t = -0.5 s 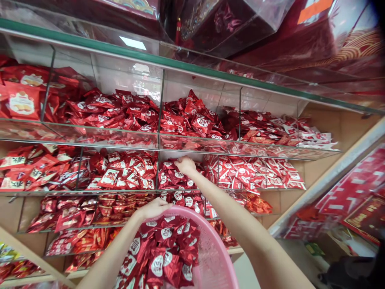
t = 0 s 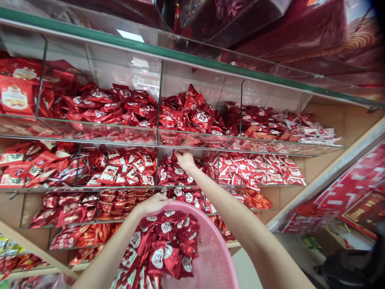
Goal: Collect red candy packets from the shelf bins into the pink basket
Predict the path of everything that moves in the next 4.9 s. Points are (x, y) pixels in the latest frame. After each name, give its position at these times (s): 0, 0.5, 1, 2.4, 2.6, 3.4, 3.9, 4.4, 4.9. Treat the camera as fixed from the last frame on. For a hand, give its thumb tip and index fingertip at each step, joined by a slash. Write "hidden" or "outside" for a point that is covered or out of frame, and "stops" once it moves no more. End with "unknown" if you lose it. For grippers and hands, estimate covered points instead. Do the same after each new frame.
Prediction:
pink plastic basket: (178, 255) (178, 261) (178, 263) (176, 256) (174, 255) (172, 255) (174, 261) (176, 264) (176, 266)
dark red candy packet: (176, 157) (181, 218) (176, 227) hidden hidden hidden hidden hidden hidden
dark red candy packet: hidden hidden hidden hidden hidden hidden (183, 166) (185, 213) (181, 214)
left hand: (175, 200)/(164, 207) (176, 202)/(166, 209) (178, 203)/(166, 209) (176, 208)/(164, 212) (174, 208)/(162, 213) (170, 207)/(157, 211) (171, 206)/(162, 215) (174, 205)/(166, 214) (175, 205)/(170, 216)
right hand: (176, 151)/(174, 156) (192, 203)/(192, 210) (173, 222)/(177, 228) unknown

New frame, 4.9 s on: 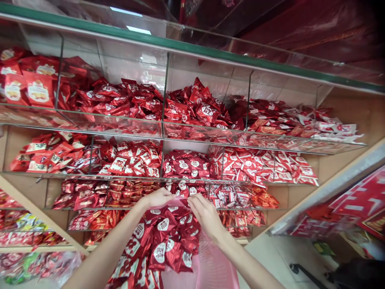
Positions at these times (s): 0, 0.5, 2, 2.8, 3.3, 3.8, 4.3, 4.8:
dark red candy packet: hidden hidden (190, 166) (176, 206) (170, 210) hidden hidden hidden
left hand: (179, 197)/(173, 206) (179, 197)/(170, 205) (176, 196)/(168, 206) (175, 190)/(168, 203) (177, 189)/(168, 203) (177, 192)/(168, 203) (177, 193)/(166, 205) (171, 192)/(162, 205)
right hand: (191, 202)/(186, 202) (183, 208)/(179, 207) (190, 163)/(191, 169) (185, 201)/(189, 208) (172, 202)/(174, 211) unknown

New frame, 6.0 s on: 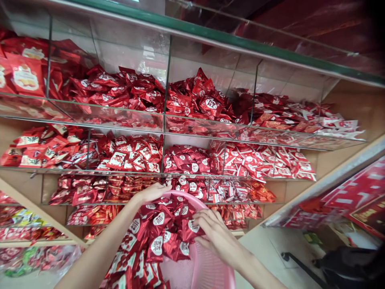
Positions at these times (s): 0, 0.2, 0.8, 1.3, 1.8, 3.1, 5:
pink plastic basket: (174, 246) (174, 245) (174, 244) (174, 242) (174, 243) hidden (179, 232)
dark red candy packet: (192, 227) (191, 224) (192, 213) (189, 210) (186, 212) hidden hidden
right hand: (198, 238)/(194, 230) (195, 236)/(192, 226) (195, 222)/(192, 216) (194, 218)/(189, 212) (189, 222)/(186, 212) (183, 247)/(186, 242) unknown

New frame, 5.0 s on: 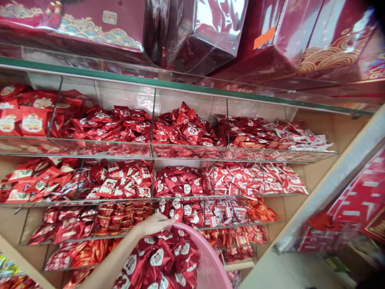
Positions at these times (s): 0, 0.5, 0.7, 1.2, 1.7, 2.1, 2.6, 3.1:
pink plastic basket: (173, 269) (178, 274) (171, 273) (166, 274) (164, 274) (163, 286) (165, 288) outside
dark red candy packet: hidden hidden hidden hidden hidden (176, 175) (169, 236) (165, 242)
left hand: (175, 220)/(164, 233) (177, 224)/(166, 235) (166, 223)/(159, 237) (159, 224)/(148, 234) (157, 223)/(145, 233) (157, 220)/(148, 231) stops

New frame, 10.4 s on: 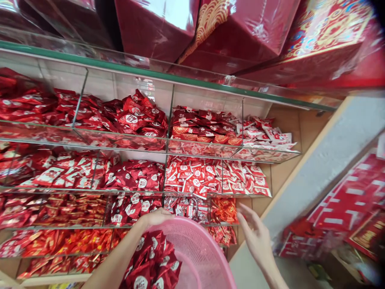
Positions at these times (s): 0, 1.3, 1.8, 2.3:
pink plastic basket: (179, 262) (178, 254) stops
right hand: (239, 216)/(239, 206) (210, 206)/(208, 196) (212, 207)/(210, 197) (229, 189)/(228, 182)

